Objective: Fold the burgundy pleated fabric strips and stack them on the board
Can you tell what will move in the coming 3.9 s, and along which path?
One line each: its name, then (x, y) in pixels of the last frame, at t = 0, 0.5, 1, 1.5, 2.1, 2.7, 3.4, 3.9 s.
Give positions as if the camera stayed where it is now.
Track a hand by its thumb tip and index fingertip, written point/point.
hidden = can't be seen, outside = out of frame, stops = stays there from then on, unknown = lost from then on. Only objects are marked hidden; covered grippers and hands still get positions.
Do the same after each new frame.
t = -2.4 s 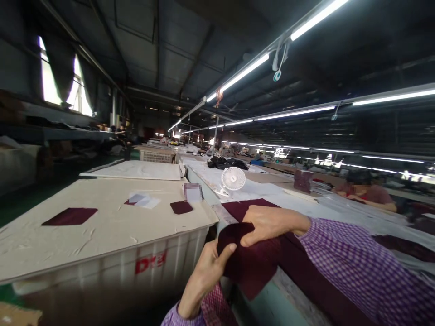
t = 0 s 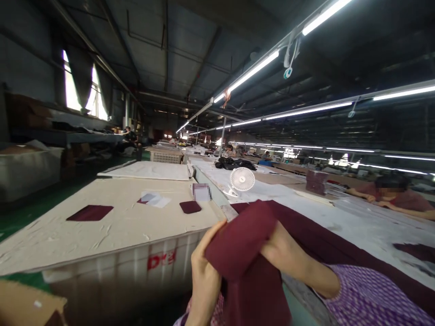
stack of burgundy fabric pieces: (246, 254) (241, 258) (243, 253) (240, 256) (233, 248) (231, 246) (253, 257) (263, 247)
single burgundy fabric piece: hidden hidden hidden hidden hidden hidden (207, 240) (184, 221)
left hand: (226, 239)/(228, 224) (223, 235)/(230, 231) (225, 231)/(228, 226) (226, 235)/(230, 232) (224, 233)/(228, 230) (222, 232)/(226, 230) (199, 230)/(203, 230) (200, 211)/(204, 212)
right hand: (243, 229)/(238, 228) (241, 231)/(236, 228) (246, 208)/(243, 201) (252, 211)/(245, 205) (246, 228)/(245, 213) (243, 245)/(241, 233) (257, 244)/(261, 253) (262, 229)/(257, 230)

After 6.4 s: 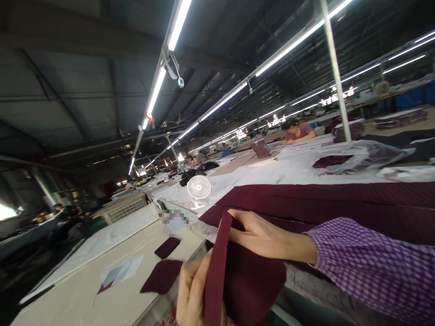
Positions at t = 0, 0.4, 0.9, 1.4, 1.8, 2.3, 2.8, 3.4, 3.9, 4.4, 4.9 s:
stack of burgundy fabric pieces: (241, 276) (233, 258) (228, 261) (221, 273) (214, 270) (218, 273) (217, 268) (224, 268) (225, 258) (225, 256) (220, 265)
left hand: (213, 263)/(207, 257) (211, 259)/(207, 257) (207, 249)/(202, 235) (202, 259)/(198, 250) (199, 259)/(196, 249) (199, 261)/(198, 246) (198, 254)/(199, 241) (194, 250)/(210, 236) (191, 249)/(206, 234) (188, 250)/(197, 239) (193, 250)/(207, 237)
right hand: (220, 232)/(220, 235) (219, 231)/(220, 234) (225, 218)/(222, 210) (222, 242)/(215, 226) (223, 242)/(217, 230) (223, 245)/(223, 235) (217, 245)/(228, 245) (225, 249)/(220, 245) (231, 244)/(229, 238) (225, 240)/(231, 244) (215, 244)/(217, 248)

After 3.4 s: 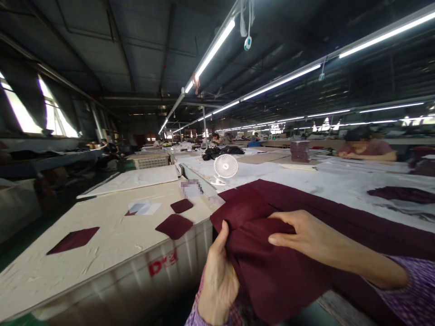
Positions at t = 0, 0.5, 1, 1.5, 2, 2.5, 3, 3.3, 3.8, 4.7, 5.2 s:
stack of burgundy fabric pieces: (262, 252) (262, 243) (265, 242) (257, 247) (257, 247) (261, 250) (257, 253) (257, 250) (258, 252) stops
left hand: (232, 221)/(249, 216) (228, 219)/(244, 212) (223, 219)/(230, 212) (230, 221)/(246, 215) (247, 240)/(235, 215) (245, 236)/(238, 217) (244, 237)/(240, 222) (243, 236)/(238, 218) (244, 236)/(239, 219) (247, 240)/(244, 224) (244, 240)/(240, 225)
right hand: (268, 235)/(259, 228) (274, 233)/(268, 226) (276, 228)/(277, 234) (260, 226)/(255, 230) (258, 224)/(250, 224) (261, 226)/(258, 226) (262, 233)/(256, 215) (258, 229)/(250, 224) (259, 228)/(256, 224) (258, 229)/(255, 226) (257, 229)/(252, 213)

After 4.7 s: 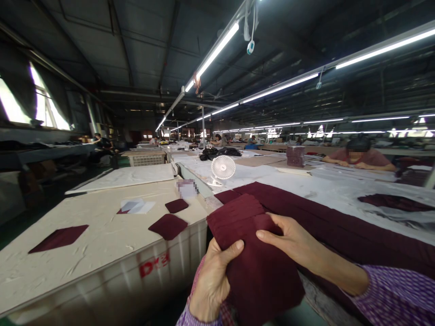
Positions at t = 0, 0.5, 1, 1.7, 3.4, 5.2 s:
stack of burgundy fabric pieces: (255, 257) (254, 258) (254, 255) (249, 254) (194, 239) hidden
left hand: (245, 243)/(241, 226) (241, 243)/(237, 228) (243, 243)/(238, 226) (240, 238)/(236, 227) (199, 226)/(209, 220) unknown
right hand: (256, 232)/(252, 229) (256, 232)/(250, 216) (255, 228)/(253, 229) (253, 237)/(250, 224) (388, 290)/(388, 295) (387, 293)/(384, 282)

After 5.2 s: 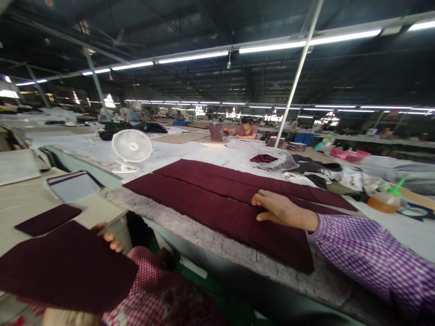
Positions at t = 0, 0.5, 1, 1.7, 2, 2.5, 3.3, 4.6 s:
stack of burgundy fabric pieces: hidden hidden (142, 242) (144, 245) (135, 261) (137, 251) (134, 255) (143, 254)
right hand: (257, 217)/(256, 211) (255, 232)/(246, 213) (223, 232)/(213, 211) (217, 229)/(199, 206) (155, 237)/(151, 205) (148, 225)/(154, 216) (142, 229)/(140, 217) (146, 223)/(152, 216)

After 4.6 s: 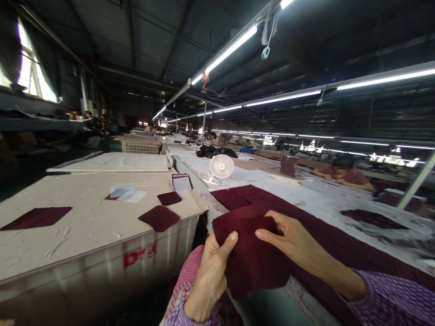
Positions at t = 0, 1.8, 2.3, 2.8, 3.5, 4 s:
stack of burgundy fabric pieces: (251, 251) (252, 258) (252, 256) (250, 251) (237, 237) (242, 236)
left hand: (239, 231)/(240, 222) (225, 226)/(225, 234) (223, 224)/(226, 229) (217, 221)/(231, 218) (219, 221)/(220, 212) (206, 214)/(218, 208)

